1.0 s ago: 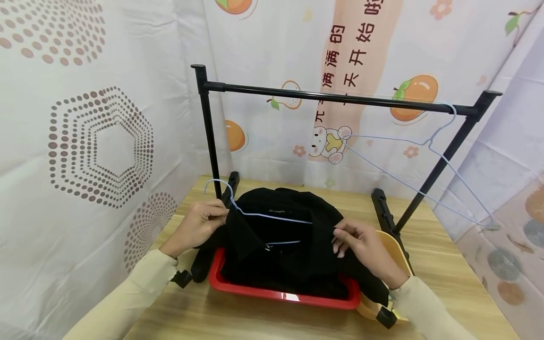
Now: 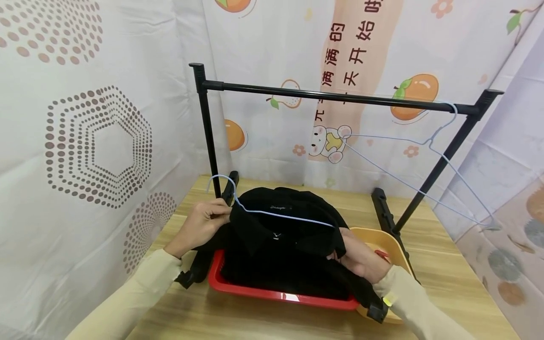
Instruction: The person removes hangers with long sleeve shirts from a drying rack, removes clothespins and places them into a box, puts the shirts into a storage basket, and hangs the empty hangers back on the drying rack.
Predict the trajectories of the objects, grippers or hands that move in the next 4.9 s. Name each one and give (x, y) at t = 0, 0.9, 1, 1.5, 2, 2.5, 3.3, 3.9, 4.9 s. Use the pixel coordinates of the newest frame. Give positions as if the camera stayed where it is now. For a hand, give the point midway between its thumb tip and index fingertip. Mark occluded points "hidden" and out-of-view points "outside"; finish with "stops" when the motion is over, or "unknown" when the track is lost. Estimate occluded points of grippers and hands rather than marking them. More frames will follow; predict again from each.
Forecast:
light blue wire hanger: (246, 222) (246, 222) (246, 222) (247, 223) (251, 225) (256, 225) (279, 221) (298, 218) (318, 213)
left hand: (230, 218) (228, 217) (228, 217) (229, 218) (233, 220) (233, 222) (227, 227) (221, 228) (219, 232)
right hand: (325, 243) (326, 233) (325, 235) (315, 238) (317, 238) (325, 235) (351, 234) (368, 235) (388, 232)

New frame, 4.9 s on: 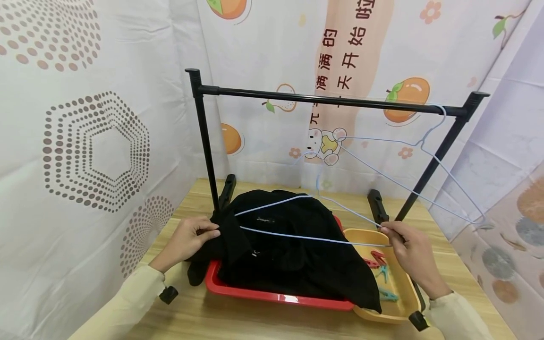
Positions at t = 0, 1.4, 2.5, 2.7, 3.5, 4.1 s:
light blue wire hanger: (314, 213) (326, 198) (378, 163) (392, 155) (389, 164) (390, 162)
left hand: (216, 234) (209, 255) stops
right hand: (382, 231) (393, 227) (439, 207) (448, 203) (446, 208) (436, 217)

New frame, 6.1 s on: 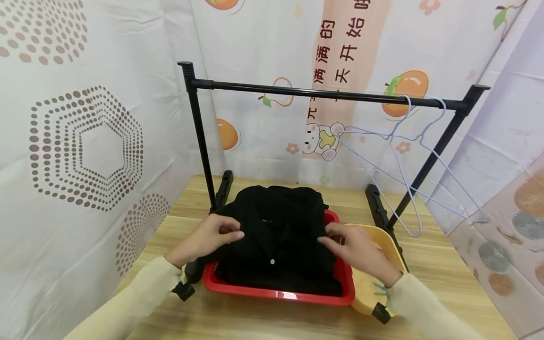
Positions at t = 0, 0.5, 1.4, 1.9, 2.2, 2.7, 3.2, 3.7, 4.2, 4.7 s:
left hand: (238, 238) (232, 265) (205, 249) (238, 237) (236, 259) (224, 214) (240, 204) (235, 201) (226, 190) (222, 252)
right hand: (323, 246) (321, 278) (330, 250) (321, 236) (322, 257) (330, 211) (313, 210) (317, 207) (324, 198) (318, 271)

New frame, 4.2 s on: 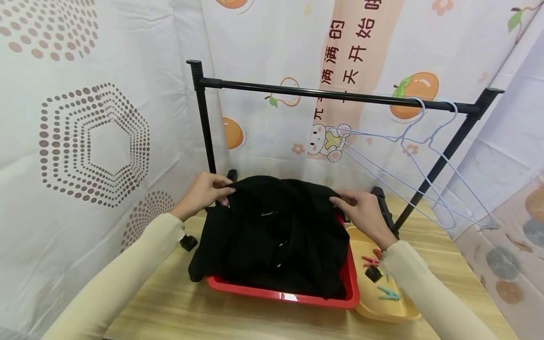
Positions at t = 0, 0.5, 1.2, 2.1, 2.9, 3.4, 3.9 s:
black long sleeve shirt: (275, 236) (283, 246) (287, 248) (282, 245) (283, 241) (283, 251) (281, 257)
left hand: (231, 190) (227, 252) (241, 270) (246, 202) (239, 195) (225, 242) (236, 276)
right hand: (330, 200) (324, 273) (321, 278) (331, 212) (332, 204) (334, 247) (323, 287)

